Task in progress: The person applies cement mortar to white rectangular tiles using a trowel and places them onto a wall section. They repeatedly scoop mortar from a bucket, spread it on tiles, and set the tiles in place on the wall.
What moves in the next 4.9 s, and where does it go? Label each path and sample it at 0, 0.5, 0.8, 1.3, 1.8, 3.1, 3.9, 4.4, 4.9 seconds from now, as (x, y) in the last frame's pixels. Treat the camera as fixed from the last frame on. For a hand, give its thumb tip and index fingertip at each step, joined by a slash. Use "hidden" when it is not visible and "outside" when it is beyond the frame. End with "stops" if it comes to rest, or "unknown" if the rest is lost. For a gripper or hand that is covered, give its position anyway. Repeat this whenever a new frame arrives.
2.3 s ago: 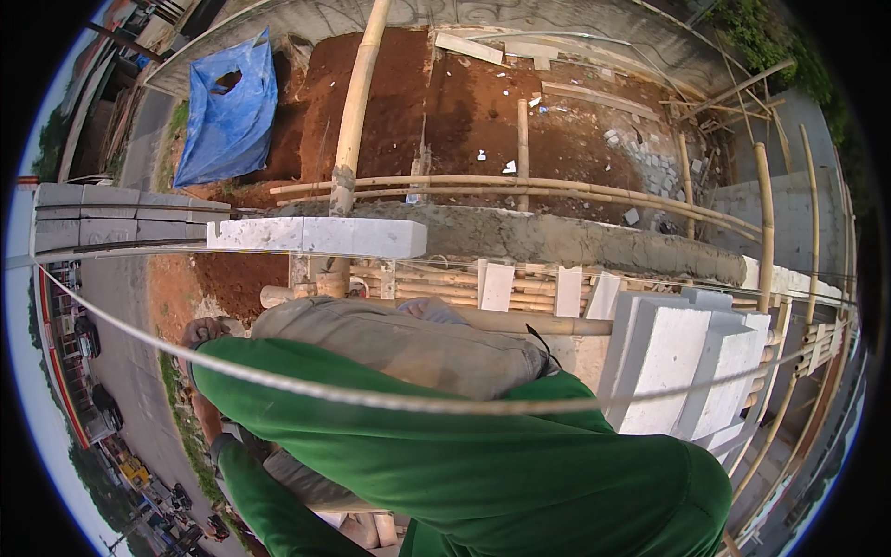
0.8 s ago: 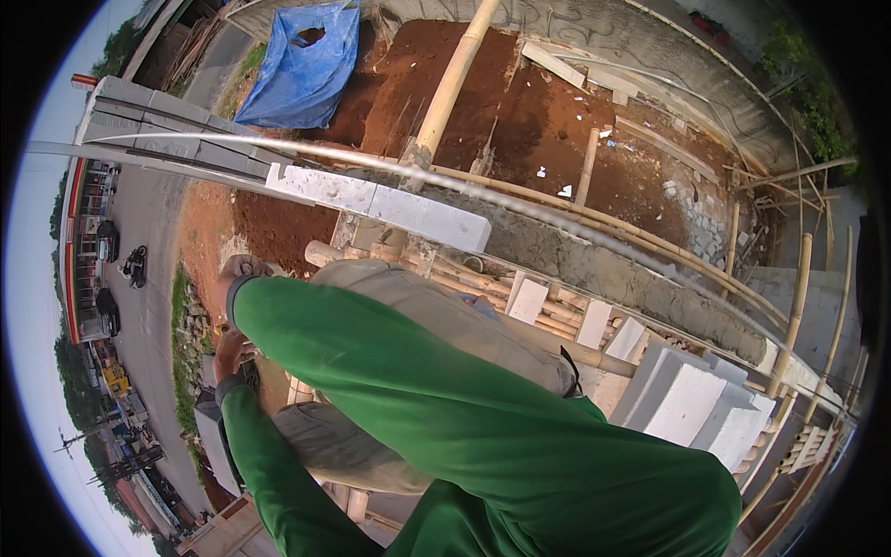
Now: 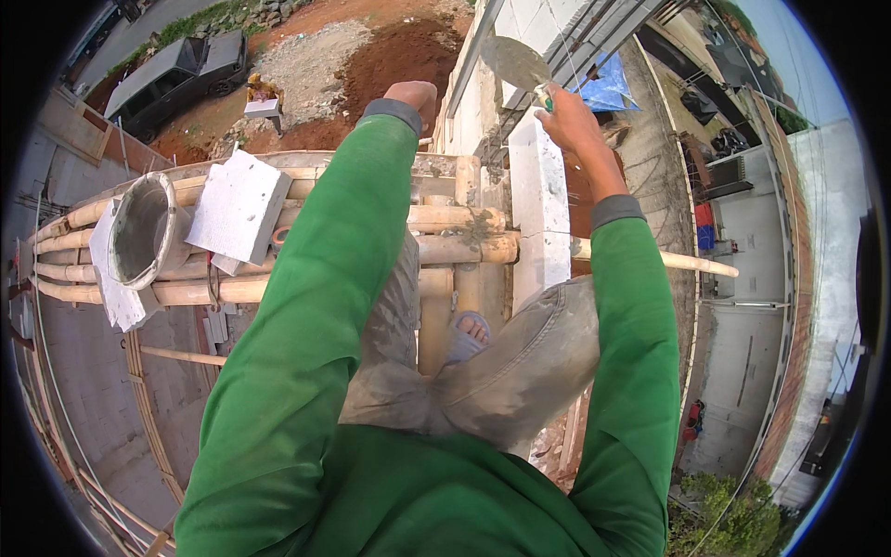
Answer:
metal trowel with green handle: (518, 65) (516, 155) (517, 162) (511, 163) (507, 159) (506, 158) (503, 161) hidden hidden
left hand: (424, 127)/(418, 114) (439, 125)/(433, 116) (438, 125)/(431, 114) (425, 124)/(418, 110) (432, 119)/(418, 112) (421, 103)/(421, 96) (435, 99)/(434, 92) (493, 83)/(492, 77) (499, 68)/(498, 63)
right hand: (546, 118)/(549, 103) (556, 177)/(557, 170) (547, 186)/(554, 185) (537, 186)/(549, 186) (533, 181)/(545, 182) (535, 174)/(541, 170) (533, 174)/(538, 174) (536, 165)/(532, 164) (498, 75)/(500, 74)

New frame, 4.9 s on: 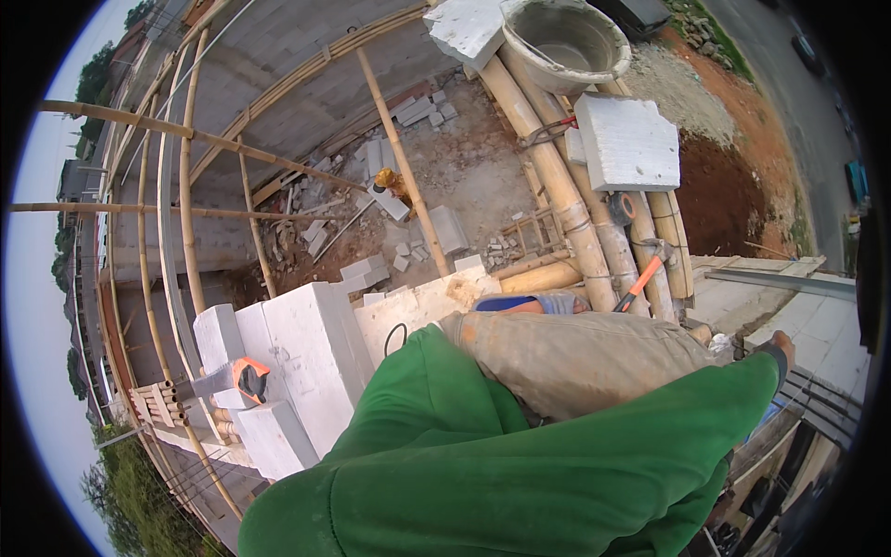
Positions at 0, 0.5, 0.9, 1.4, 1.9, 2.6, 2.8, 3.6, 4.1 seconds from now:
metal trowel with green handle: hidden hidden (755, 341) (807, 317) (785, 265) (776, 235) (776, 243) stops
left hand: (781, 341)/(783, 336) (779, 351)/(781, 346) (756, 311)/(757, 305) (787, 359)/(772, 351) (772, 276)/(763, 267) (764, 244)/(757, 234) (765, 249)/(757, 241) (771, 261)/(761, 246) (769, 259)/(761, 242)
right hand: (774, 338)/(774, 338) (720, 385)/(720, 385) (742, 367)/(737, 372) (788, 368)/(785, 355) (733, 383)/(734, 378) (736, 383)/(738, 381) (736, 382)/(738, 385) (731, 376)/(729, 378) (725, 375)/(731, 381)

